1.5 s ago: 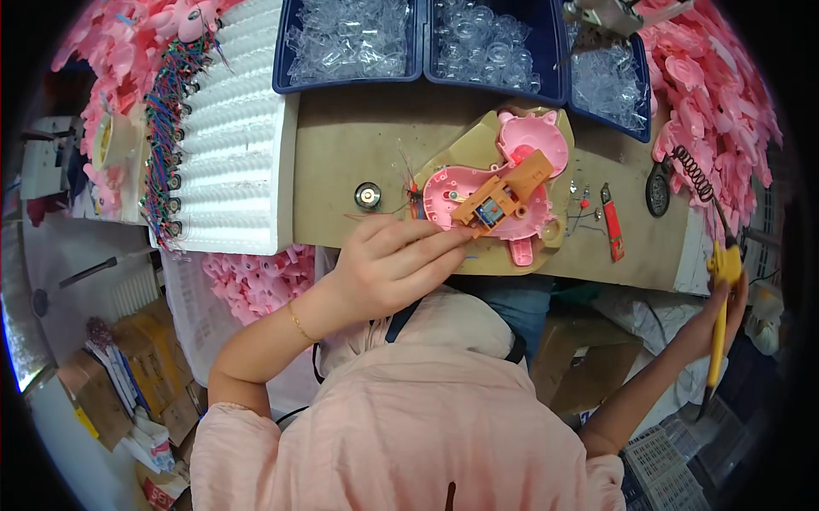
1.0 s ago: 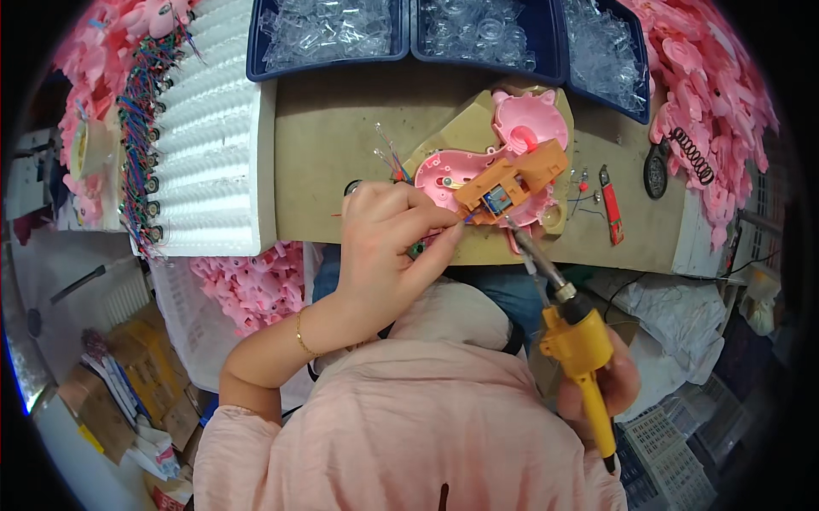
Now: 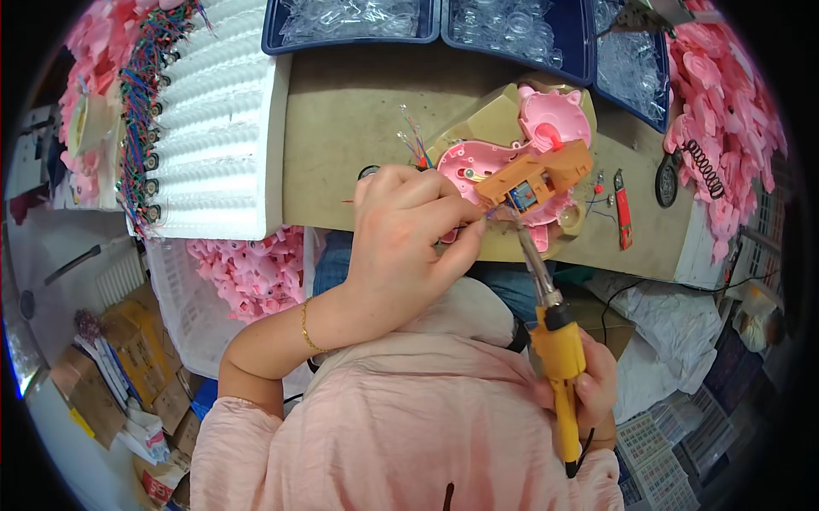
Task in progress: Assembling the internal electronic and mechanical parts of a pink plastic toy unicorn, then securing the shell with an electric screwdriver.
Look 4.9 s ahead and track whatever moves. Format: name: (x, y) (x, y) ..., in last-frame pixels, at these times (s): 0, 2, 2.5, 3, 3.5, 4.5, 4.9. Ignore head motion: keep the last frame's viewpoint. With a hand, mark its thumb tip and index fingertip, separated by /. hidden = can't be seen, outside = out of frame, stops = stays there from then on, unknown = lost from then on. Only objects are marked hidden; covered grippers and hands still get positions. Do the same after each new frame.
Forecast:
yellow soldering iron: (559, 347) (634, 313) (652, 315) (666, 317) (646, 327) (613, 318) (650, 309)
small round speaker with wire harness: (370, 172) hidden (376, 156) (386, 150) (374, 161) stops
left hand: (468, 226)/(468, 223) (455, 231)/(453, 217) (405, 184)/(400, 162) (477, 222)/(484, 207) (476, 230)/(482, 219) (482, 234)/(480, 222) (479, 237)/(481, 221)
right hand: (538, 382)/(551, 328) (594, 383)/(656, 339) unknown

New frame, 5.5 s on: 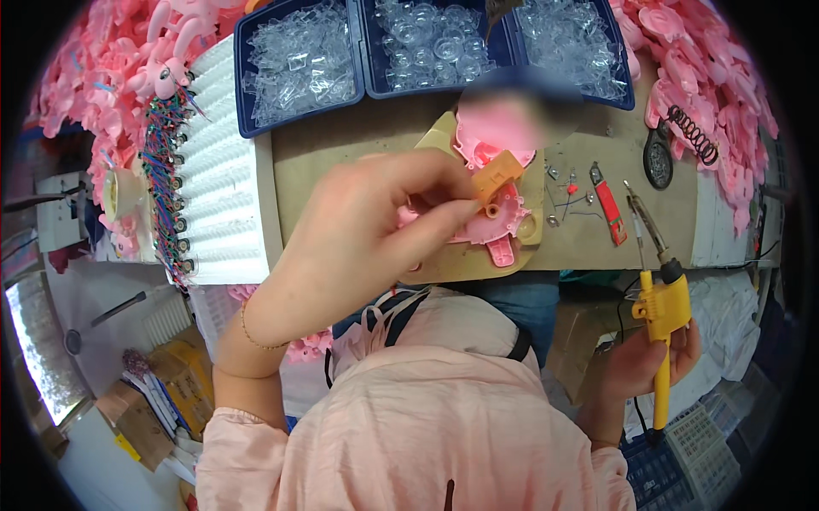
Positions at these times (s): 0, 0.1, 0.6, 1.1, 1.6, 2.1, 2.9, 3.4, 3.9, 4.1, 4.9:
yellow soldering iron: (665, 304) (672, 296) (630, 288) (573, 316) (551, 327) (677, 281) (719, 193) stops
orange gearbox module: (489, 179) (502, 168) (432, 186) (438, 188) (437, 190) (427, 192) (425, 219) (504, 229) (442, 257) (445, 254) (457, 240)
small round speaker with wire harness: (342, 211) (342, 211) (342, 211) (342, 211) (342, 211) (342, 211) (342, 211) (358, 146) (360, 173) stops
left hand: (467, 235)/(464, 214) (486, 224)/(491, 205) (457, 234)/(456, 220) (451, 236)/(441, 231) (448, 239)/(438, 233) (438, 240)/(424, 236) (379, 269)/(358, 247) (405, 227)/(405, 200) (397, 248)/(386, 221) (386, 258)/(379, 239) (389, 263)/(402, 223)
right hand: (660, 349)/(690, 323) (665, 339)/(693, 312) (627, 353)/(662, 299) (573, 380)/(606, 315) (551, 365)/(565, 318) (673, 327)/(703, 290) (458, 161)/(451, 138) (554, 233)/(560, 216) (438, 255)/(418, 233) (434, 246)/(420, 227) (435, 197)/(427, 178)

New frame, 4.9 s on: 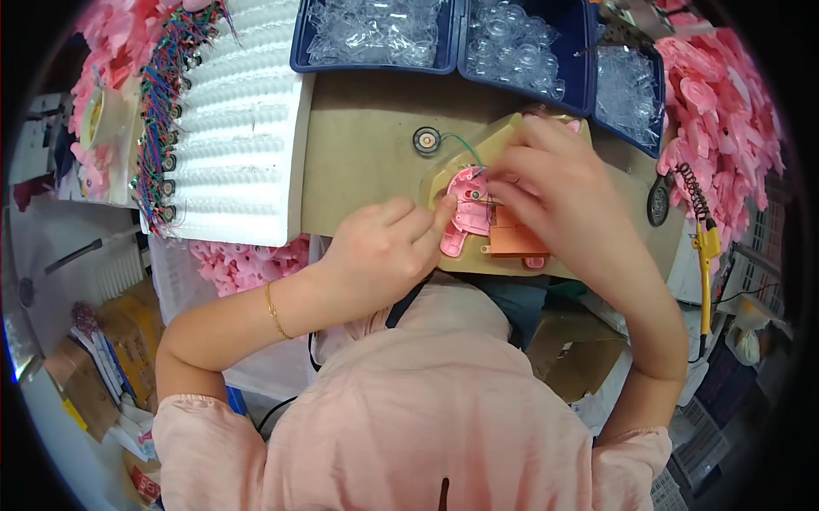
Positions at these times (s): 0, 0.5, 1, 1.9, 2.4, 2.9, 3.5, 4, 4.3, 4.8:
orange gearbox module: (518, 233) (527, 228) (494, 262) (494, 262) (494, 262) (494, 262) (503, 223) (504, 215) (529, 208) (531, 211)
small round speaker with wire harness: (426, 141) (419, 140) hidden hidden hidden hidden (443, 147) (452, 136) stops
left hand: (427, 241)/(457, 205) (519, 168)/(514, 156) (503, 172)/(499, 154) (498, 178)/(502, 153) (502, 181)/(510, 167) (515, 179)/(520, 166) (489, 136)/(486, 129) (436, 249)/(459, 220) (499, 237)/(527, 195) (503, 236)/(525, 198)
right hand: (505, 189)/(503, 169) (565, 223)/(565, 211) (568, 133)/(557, 120) (538, 216)/(534, 209) (509, 211)/(508, 195) (511, 208)/(508, 195) (525, 253)/(521, 192) (528, 253)/(514, 186) (541, 248)/(561, 196) (540, 235)/(560, 209)

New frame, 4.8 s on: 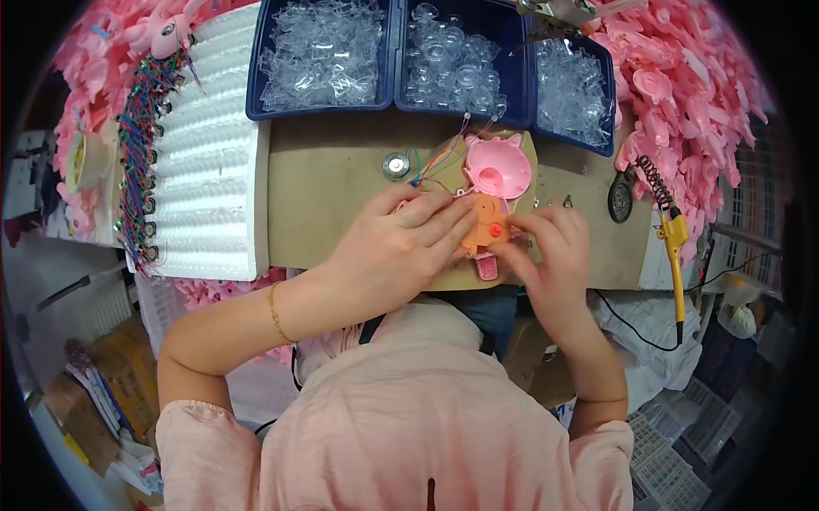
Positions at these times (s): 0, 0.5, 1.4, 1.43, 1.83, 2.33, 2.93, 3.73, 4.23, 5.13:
orange gearbox module: (481, 225) (481, 222) (477, 224) (481, 225) (458, 225) stops
small round speaker with wire harness: (397, 165) (397, 165) (450, 158) (452, 159) (523, 180) (509, 186) (485, 179) (493, 179) stops
left hand: (455, 252)/(472, 213) (450, 249)/(470, 214) (438, 241)/(454, 223) (439, 240)/(456, 220) (444, 191)/(434, 193) (443, 206)/(438, 200) (446, 199)/(443, 195) (447, 250)/(466, 224) (441, 264)/(458, 243) (438, 280)/(465, 257)
right hand: (495, 245)/(510, 218) (494, 246)/(510, 219) (500, 168)/(489, 138) (482, 164)/(471, 135) (517, 180)/(502, 145) (510, 197)/(513, 177) (495, 185)/(493, 173) (516, 290)/(523, 267) (519, 261)/(528, 255) (523, 226)/(519, 214)

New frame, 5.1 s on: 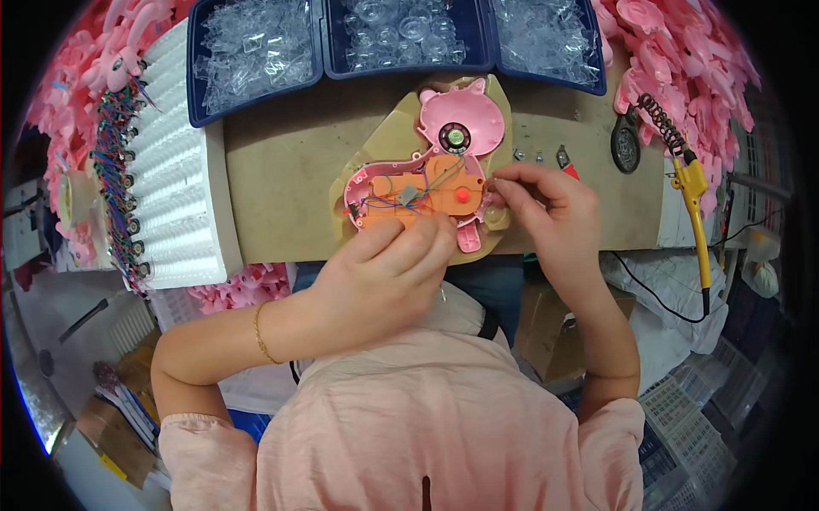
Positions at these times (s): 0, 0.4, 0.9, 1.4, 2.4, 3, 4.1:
clear plastic ring piece: hidden hidden hidden hidden (535, 210) (490, 211) hidden
pink unicorn shell half with eye: hidden hidden hidden hidden (96, 62) (272, 151) (377, 175)
left hand: (413, 261)/(439, 232) (416, 269)/(422, 237) (414, 274)/(432, 242) (309, 151)/(319, 106) (83, 99)/(73, 75) (254, 186)/(268, 151) (392, 229)/(371, 184)
right hand: (505, 188)/(499, 175) (492, 211)/(494, 199) (495, 203)/(497, 183) (446, 47)/(439, 36) (536, 228)/(534, 187) (498, 256)/(472, 232) (412, 227)/(410, 210)

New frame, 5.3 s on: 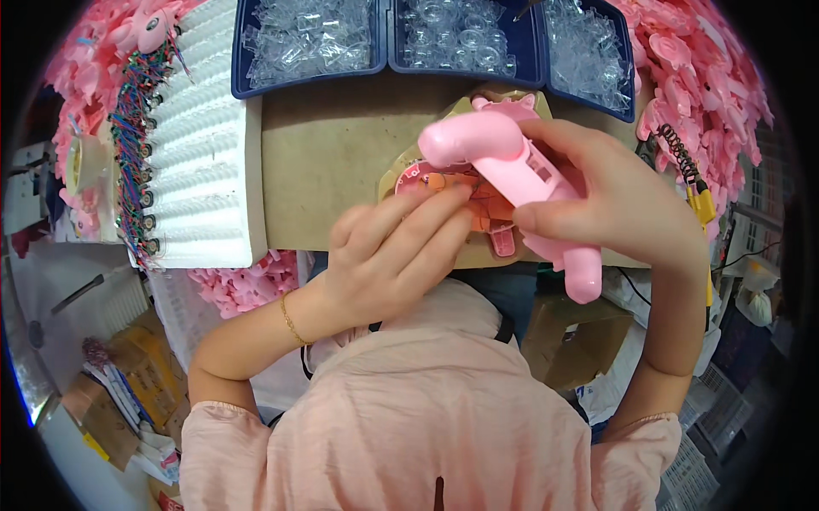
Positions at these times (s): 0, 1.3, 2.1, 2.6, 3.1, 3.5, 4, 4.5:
pink unicorn shell half with eye: (522, 179) (477, 190) (496, 182) (501, 181) (504, 170) stops
left hand: (446, 238)/(456, 215) (397, 229)/(399, 202) (461, 239)/(497, 169) (479, 231)/(495, 188) (513, 220)/(500, 170) (519, 218)/(513, 138) (516, 214)/(514, 138) (487, 202)/(519, 136)
right hand: (529, 219)/(511, 145) (506, 235)/(458, 158) (490, 259)/(476, 276) (498, 96)/(503, 95) unknown

